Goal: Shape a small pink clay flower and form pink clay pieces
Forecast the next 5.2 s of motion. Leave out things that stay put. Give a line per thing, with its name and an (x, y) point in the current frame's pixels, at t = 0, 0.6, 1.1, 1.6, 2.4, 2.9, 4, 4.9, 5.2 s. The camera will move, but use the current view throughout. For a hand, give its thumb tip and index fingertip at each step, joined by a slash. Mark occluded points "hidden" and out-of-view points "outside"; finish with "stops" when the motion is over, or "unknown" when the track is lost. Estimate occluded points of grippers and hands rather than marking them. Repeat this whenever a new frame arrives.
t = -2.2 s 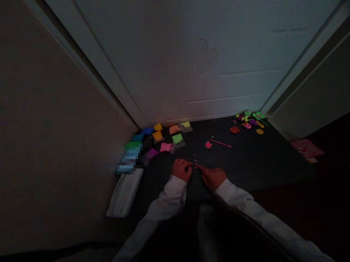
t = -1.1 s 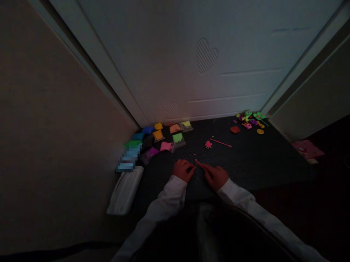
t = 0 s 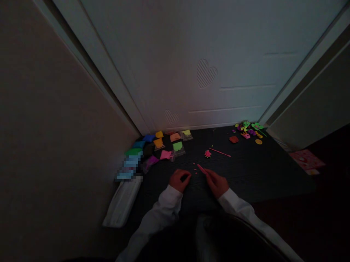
pink plastic clay knife: (204, 171) (204, 171) (204, 172) (207, 168) (225, 166) (229, 170) stops
small pink clay piece: (191, 175) (191, 173) (190, 172) (189, 172) (189, 174) (185, 159) (178, 162) (180, 160) (176, 162)
left hand: (190, 176)/(191, 174) (191, 176)/(192, 174) (190, 176)/(191, 171) (189, 176)/(191, 173) (189, 176)/(189, 175) (184, 165)/(183, 159) (177, 162)/(177, 163) (182, 165)/(180, 161) (175, 160)/(177, 167)
right hand: (208, 177)/(204, 170) (208, 177)/(204, 170) (208, 177)/(204, 170) (212, 174)/(208, 167) (230, 168)/(228, 163) (206, 166)/(203, 162) (207, 162)/(204, 159) stops

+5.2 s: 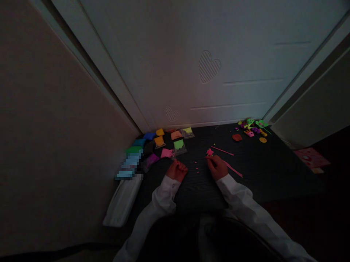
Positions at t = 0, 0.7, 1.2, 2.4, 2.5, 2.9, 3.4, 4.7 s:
tiny pink clay piece: (196, 162) (196, 162) (196, 162) (197, 162) (198, 162) (207, 155) (204, 160) (204, 159)
left hand: (176, 158)/(178, 165) (182, 162)/(182, 158) (179, 161)/(180, 160) (179, 161)/(180, 161) (180, 161)/(180, 161) (182, 162)/(181, 160) (181, 161)/(181, 163) (180, 160)/(181, 163)
right hand: (209, 161)/(205, 157) (209, 161)/(205, 157) (210, 160)/(206, 157) (198, 163)/(197, 162) (200, 162)/(198, 161) (208, 159)/(207, 154) (206, 159)/(207, 161) (205, 160)/(206, 161)

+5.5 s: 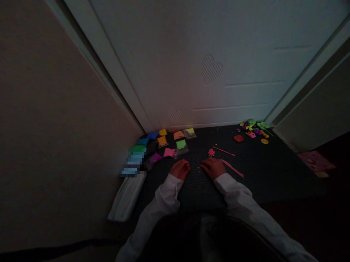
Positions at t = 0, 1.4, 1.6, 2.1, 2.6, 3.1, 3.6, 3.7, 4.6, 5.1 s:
small pink clay piece: (185, 161) (197, 168) (197, 169) (192, 165) (192, 163) (191, 165) (192, 162) (192, 162) (186, 162) (187, 162)
left hand: (185, 160)/(186, 163) (197, 169)/(198, 169) (197, 170)/(197, 169) (192, 165)/(190, 165) (194, 168)/(192, 163) (190, 164)/(190, 165) (191, 166)/(191, 161) (191, 165)/(190, 162) (187, 162)/(188, 158) (188, 163)/(188, 159)
right hand: (202, 165)/(201, 163) (200, 172)/(198, 169) (200, 172)/(198, 170) (212, 162)/(211, 161) (207, 163)/(206, 158) (203, 164)/(201, 163) (202, 165)/(201, 165) (203, 165)/(202, 164) (203, 163)/(207, 165) (204, 163)/(207, 165)

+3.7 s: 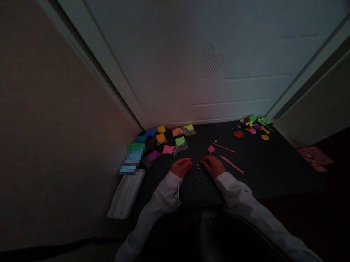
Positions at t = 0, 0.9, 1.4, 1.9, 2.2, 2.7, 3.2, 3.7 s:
left hand: (190, 163)/(189, 160) (186, 159)/(187, 156) (187, 161)/(188, 156) (188, 161)/(188, 156) (188, 161)/(188, 156) (188, 161)/(187, 159) (183, 159)/(182, 164) (183, 159)/(183, 164)

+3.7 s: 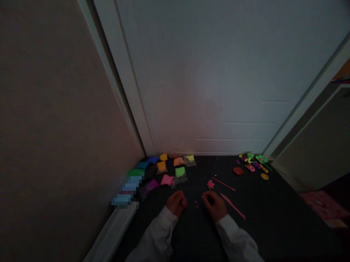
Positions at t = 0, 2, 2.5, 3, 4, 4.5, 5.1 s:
left hand: (183, 192)/(182, 198) (180, 187)/(179, 186) (182, 189)/(184, 191) (188, 193)/(188, 195) (187, 192)/(184, 197) (186, 193)/(184, 196) (187, 194)/(186, 191)

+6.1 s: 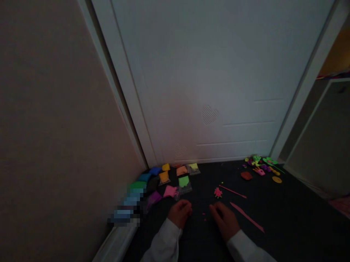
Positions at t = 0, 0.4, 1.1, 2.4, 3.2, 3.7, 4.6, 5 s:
left hand: (192, 204)/(189, 205) (193, 205)/(190, 204) (192, 204)/(190, 203) (191, 203)/(190, 204) (190, 201)/(189, 204) (193, 205)/(190, 205) (194, 205)/(190, 206) (198, 209)/(198, 204)

